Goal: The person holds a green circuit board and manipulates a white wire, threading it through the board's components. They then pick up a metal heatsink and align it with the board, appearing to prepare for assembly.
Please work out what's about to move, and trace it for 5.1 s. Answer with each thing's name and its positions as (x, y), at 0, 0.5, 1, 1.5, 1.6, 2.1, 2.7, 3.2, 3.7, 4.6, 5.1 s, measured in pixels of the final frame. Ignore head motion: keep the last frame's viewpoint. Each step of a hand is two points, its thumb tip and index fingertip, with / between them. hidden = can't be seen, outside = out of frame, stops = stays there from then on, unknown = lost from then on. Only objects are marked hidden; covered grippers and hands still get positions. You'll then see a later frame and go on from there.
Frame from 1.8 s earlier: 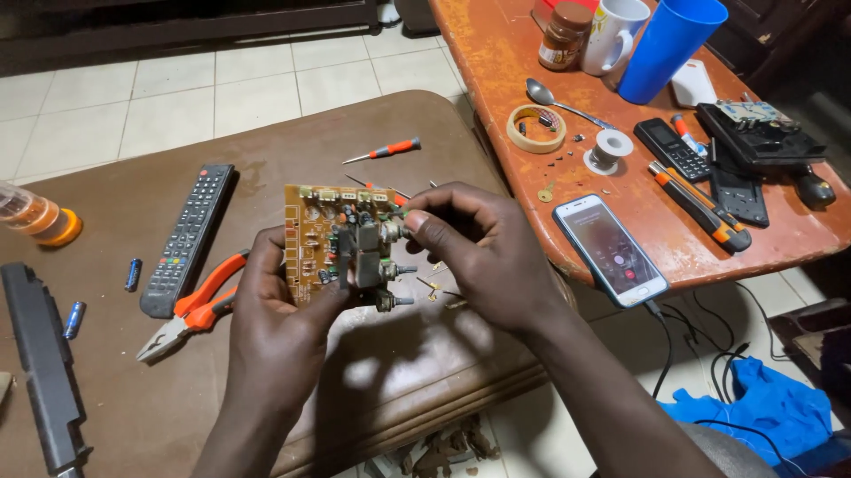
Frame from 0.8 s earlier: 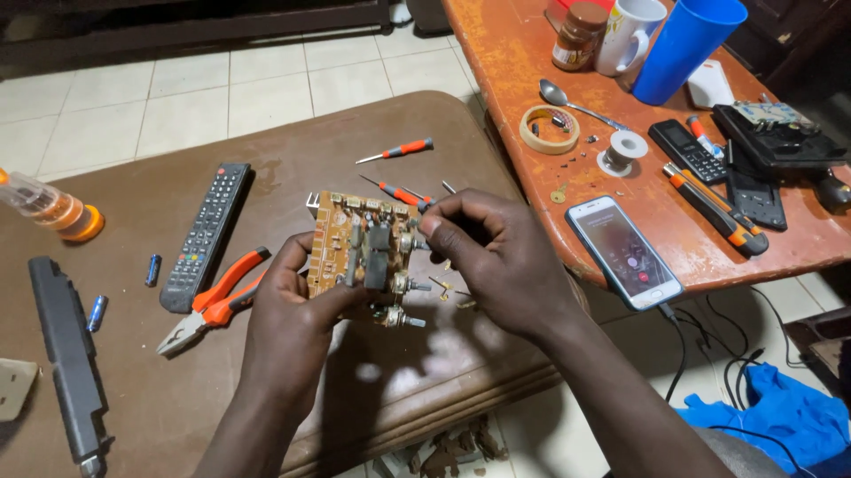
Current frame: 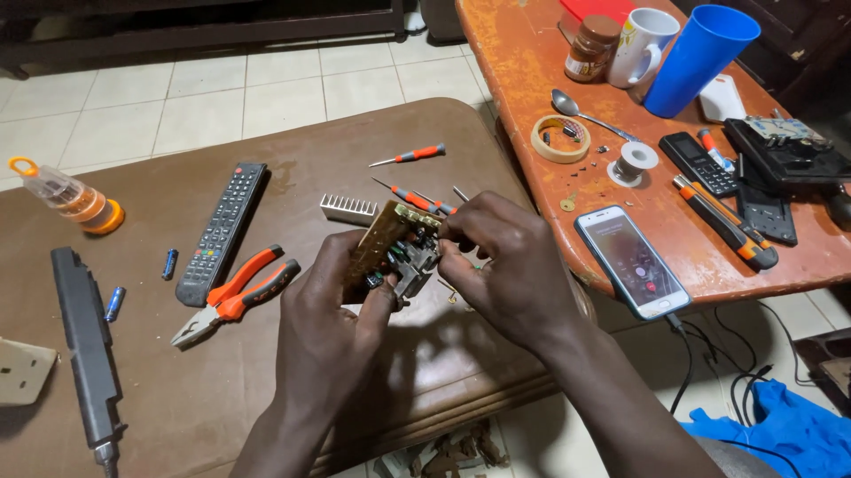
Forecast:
green and brown circuit board: (395, 252) (396, 252) (403, 259) (406, 256) (405, 253) (388, 255) (380, 254) (374, 255) (390, 275) (395, 273) (397, 271)
left hand: (385, 282)/(380, 243) (388, 280)/(380, 238) (395, 286)/(386, 235) (393, 292)/(391, 240) (394, 283)/(386, 233) (377, 280)/(377, 240) (374, 273)/(363, 224) (350, 259)/(364, 262) (370, 284)/(446, 298) (378, 286)/(426, 279) (366, 278)/(421, 276)
right hand: (444, 241)/(444, 240) (452, 243)/(447, 242) (462, 255)/(462, 259) (467, 248)/(462, 252) (459, 241)/(456, 243) (452, 233)/(447, 223) (456, 223)/(446, 216) (464, 203)/(455, 237) (438, 227)/(436, 218) (432, 238)/(435, 219) (437, 238)/(439, 235)

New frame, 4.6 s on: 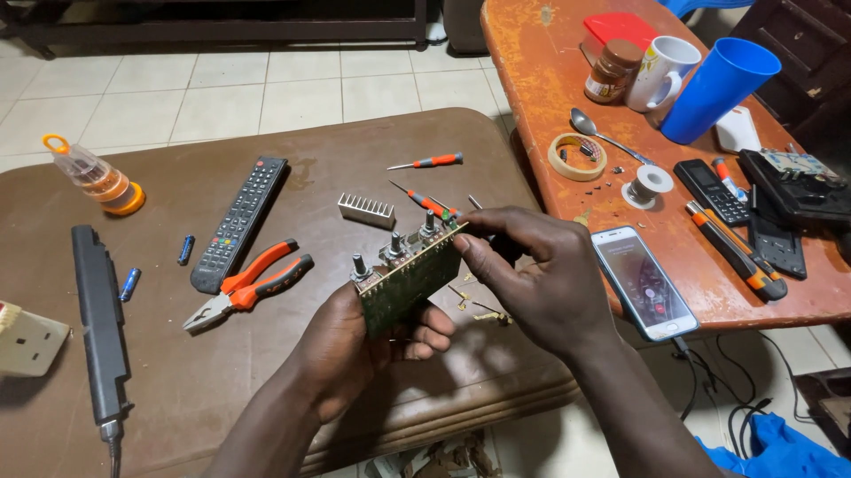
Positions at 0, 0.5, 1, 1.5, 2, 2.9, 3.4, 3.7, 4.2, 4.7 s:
green and brown circuit board: (411, 276) (413, 273) (407, 273) (408, 285) (383, 323) (386, 322) (363, 322) stops
black and white wire: (114, 459) (114, 459) (114, 459) (114, 459) (114, 459) (114, 459) (114, 459) outside outside outside
left hand: (400, 287)/(446, 283) (388, 278)/(441, 280) (379, 261)/(416, 258) (342, 220)/(397, 228) (384, 301)/(340, 277) (371, 318)/(346, 283) (5, 475)/outside outside outside outside
right hand: (460, 243)/(463, 225) (463, 244)/(465, 241) (457, 243)/(455, 236) (451, 250)/(461, 264) (414, 309)/(412, 318) (495, 285)/(477, 269) (495, 293)/(485, 300) (485, 290)/(490, 292) (494, 295)/(490, 283) (400, 312)/(414, 316)

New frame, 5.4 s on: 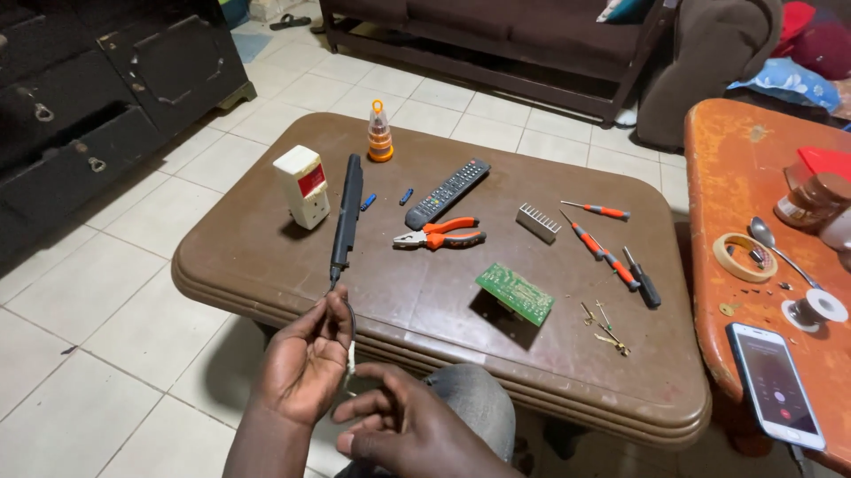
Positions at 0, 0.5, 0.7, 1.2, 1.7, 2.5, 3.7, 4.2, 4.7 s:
black and white wire: (351, 356) (389, 365) (378, 347) (280, 328) (297, 360) (474, 378) (496, 333) (509, 333) (513, 335)
left hand: (323, 305)/(336, 294) (368, 355)/(406, 366) (370, 339)/(380, 374) (184, 296)/(201, 312) (255, 328)/(266, 342) (546, 314)/(564, 348) (474, 247)/(502, 258) (501, 259)/(513, 270) (512, 271)/(514, 277)
right hand: (342, 438)/(347, 375) (405, 346)/(397, 348) (415, 346)/(388, 336) (444, 414)/(411, 383) (548, 330)/(529, 324) (503, 316)/(492, 318) (552, 296)/(547, 280) (550, 292)/(544, 287) (546, 286)/(544, 285)

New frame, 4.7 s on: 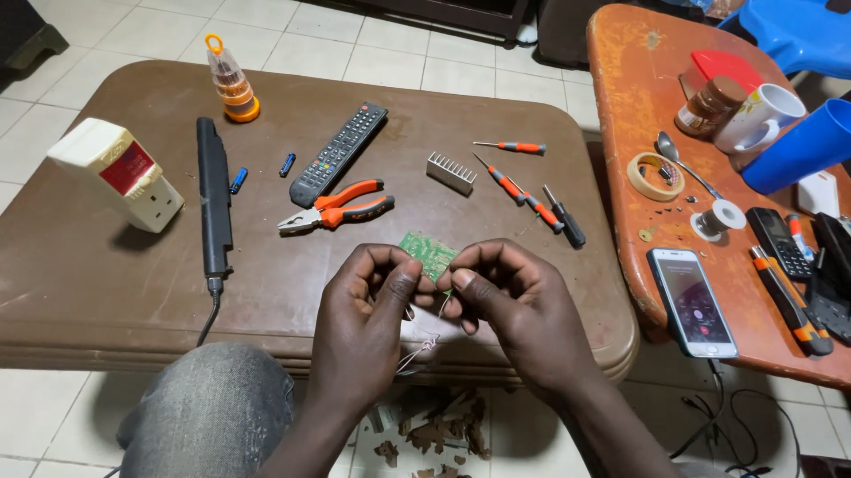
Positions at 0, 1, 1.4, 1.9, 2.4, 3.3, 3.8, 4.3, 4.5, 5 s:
green and brown circuit board: (428, 258) (428, 258) (428, 258) (428, 258) (441, 275) (437, 243) (400, 255) (392, 250) (396, 253) (412, 253)
black and white wire: (429, 343) (434, 340) (437, 339) (425, 331) (424, 342) (423, 311) (400, 307) (405, 323) (412, 323) (427, 299)
left hand: (414, 265)/(418, 271) (433, 281)/(431, 267) (331, 233)/(335, 312) (426, 293)/(433, 293) (403, 273)/(403, 273) (398, 250)/(393, 247) (409, 248)/(401, 244) (397, 244)/(388, 247) (402, 247)/(393, 254) (419, 269)/(414, 272)
right hand: (459, 276)/(457, 273) (451, 274)/(449, 287) (466, 274)/(462, 283) (450, 290)/(451, 273) (478, 296)/(472, 290) (473, 261)/(468, 255) (433, 284)/(423, 277) (457, 268)/(456, 258) (461, 265)/(470, 258) (463, 267)/(463, 252)

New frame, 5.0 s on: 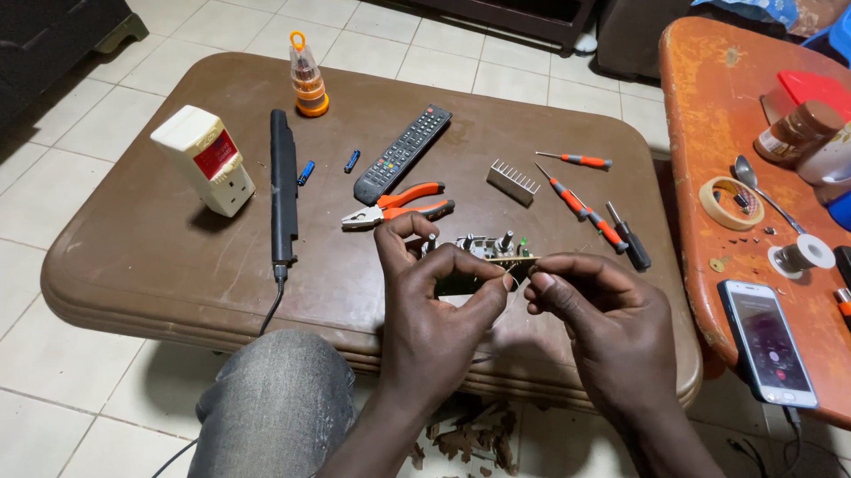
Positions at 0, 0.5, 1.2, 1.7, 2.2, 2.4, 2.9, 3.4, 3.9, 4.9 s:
black and white wire: (503, 312) (514, 294) stops
right hand: (540, 283)/(539, 268) (534, 280)/(539, 269) (526, 287)/(528, 271) (524, 285)/(539, 277) (524, 286)/(537, 282) stops

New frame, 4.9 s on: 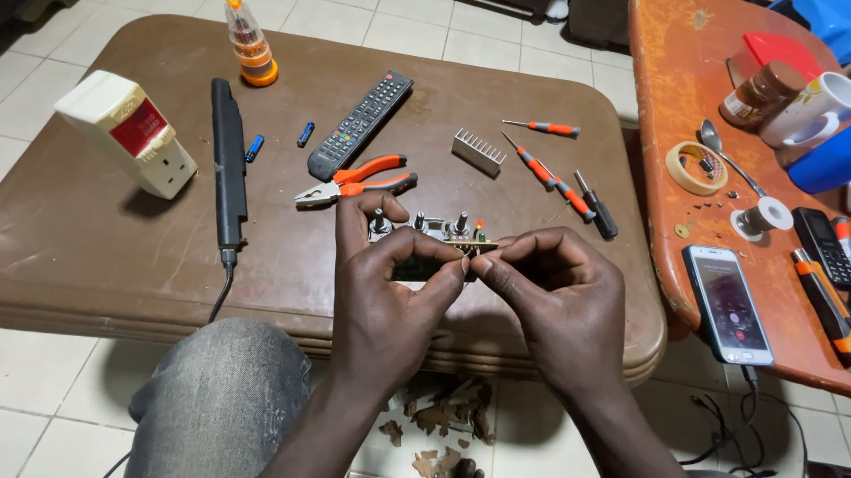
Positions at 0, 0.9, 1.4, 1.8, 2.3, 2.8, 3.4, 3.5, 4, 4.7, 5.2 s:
black and white wire: (469, 272) (468, 273) (469, 273) (467, 275) (467, 273) (467, 270) (468, 275) (467, 275) (465, 278) (456, 287) (456, 288)
left hand: (456, 259)/(457, 264) (456, 260)/(456, 267) (455, 261)/(457, 265) (458, 264)/(456, 262) (457, 264)/(455, 261) (459, 260)/(455, 261) (459, 258)/(457, 256) (459, 260)/(457, 257) (455, 257)/(451, 253) (452, 252)/(443, 245) (454, 251)/(432, 251)

